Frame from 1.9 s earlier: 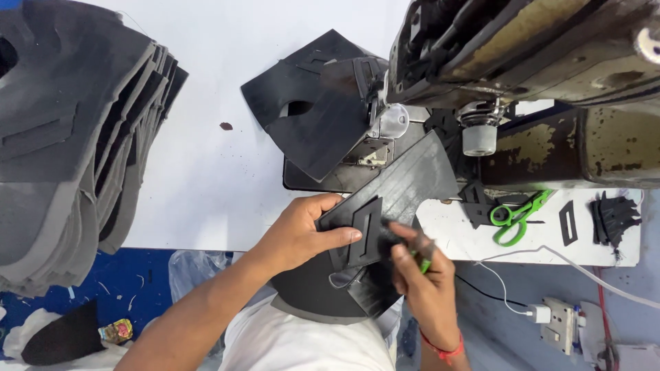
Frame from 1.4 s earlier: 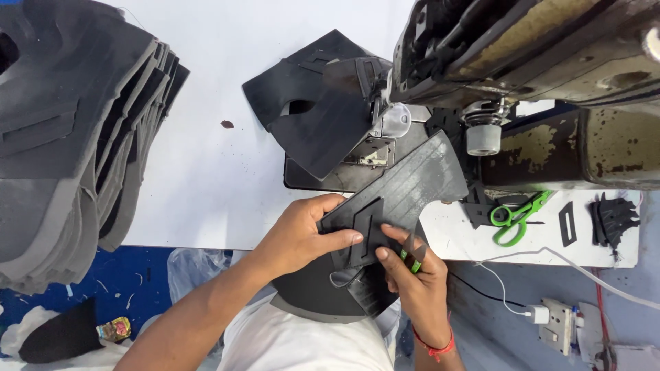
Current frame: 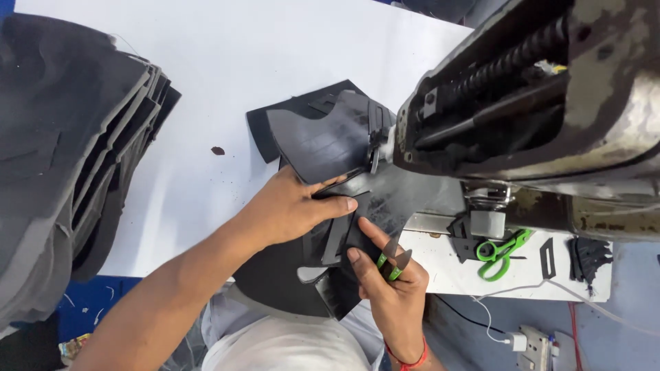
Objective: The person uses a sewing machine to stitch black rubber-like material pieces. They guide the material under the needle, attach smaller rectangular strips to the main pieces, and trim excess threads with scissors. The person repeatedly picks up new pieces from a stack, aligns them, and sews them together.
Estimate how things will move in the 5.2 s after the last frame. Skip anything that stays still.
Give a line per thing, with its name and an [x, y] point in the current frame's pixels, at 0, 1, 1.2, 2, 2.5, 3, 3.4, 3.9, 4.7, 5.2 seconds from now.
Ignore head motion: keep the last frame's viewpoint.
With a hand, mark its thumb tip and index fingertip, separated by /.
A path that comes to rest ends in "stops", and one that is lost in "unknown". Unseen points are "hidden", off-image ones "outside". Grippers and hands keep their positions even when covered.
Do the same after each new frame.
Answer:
black and grey shoe panel with slotted strip: [351, 229] [346, 209] [347, 203] [348, 167] [356, 163] [348, 162] [340, 162] [336, 161] [357, 180] [354, 190]
black and grey shoe panel with slotted strip: [320, 132] [323, 108] [323, 100] [273, 107] [235, 140] [237, 100] [235, 103] [252, 176] outside hidden
green thread snips: [391, 262] [401, 222] [404, 212] [475, 259] [333, 305] hidden hidden hidden [358, 247] [416, 209]
left hand: [350, 206]/[344, 178] [364, 185]/[349, 132] [365, 177]/[348, 120] [348, 157]/[329, 101] [335, 192]/[302, 193] [269, 143]/[254, 84] [266, 134]/[243, 74] [250, 162]/[226, 88] [355, 156]/[347, 81] [356, 199]/[351, 149]
right hand: [353, 256]/[361, 224] [364, 218]/[384, 211] [365, 206]/[387, 200] [457, 220]/[482, 219] [305, 320]/[316, 303] [342, 236]/[333, 238] [330, 214]/[329, 231] [264, 163]/[260, 153] [334, 234]/[367, 190] [386, 204]/[398, 174]

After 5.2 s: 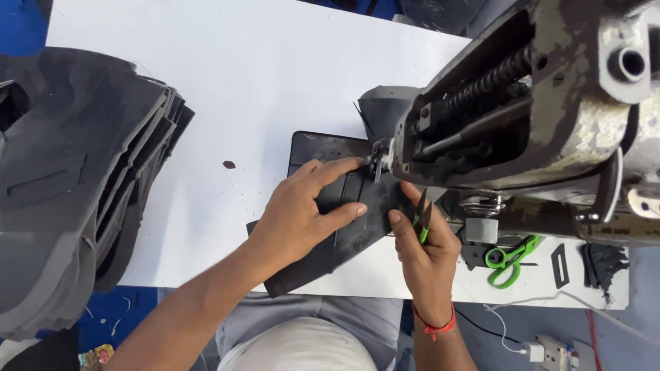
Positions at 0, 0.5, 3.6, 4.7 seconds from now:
black and grey shoe panel with slotted strip: [361, 201] [367, 199] [320, 179] [304, 162]
green thread snips: [422, 220] [423, 218] hidden [406, 220]
left hand: [363, 210]/[358, 162] [368, 212]/[359, 164] [307, 232]/[303, 213] [317, 281]/[312, 277]

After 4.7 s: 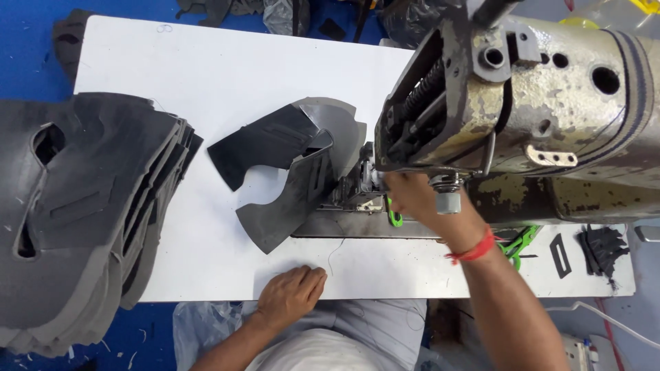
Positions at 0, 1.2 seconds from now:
right hand: [395, 173]/[394, 179] [416, 177]/[409, 171]

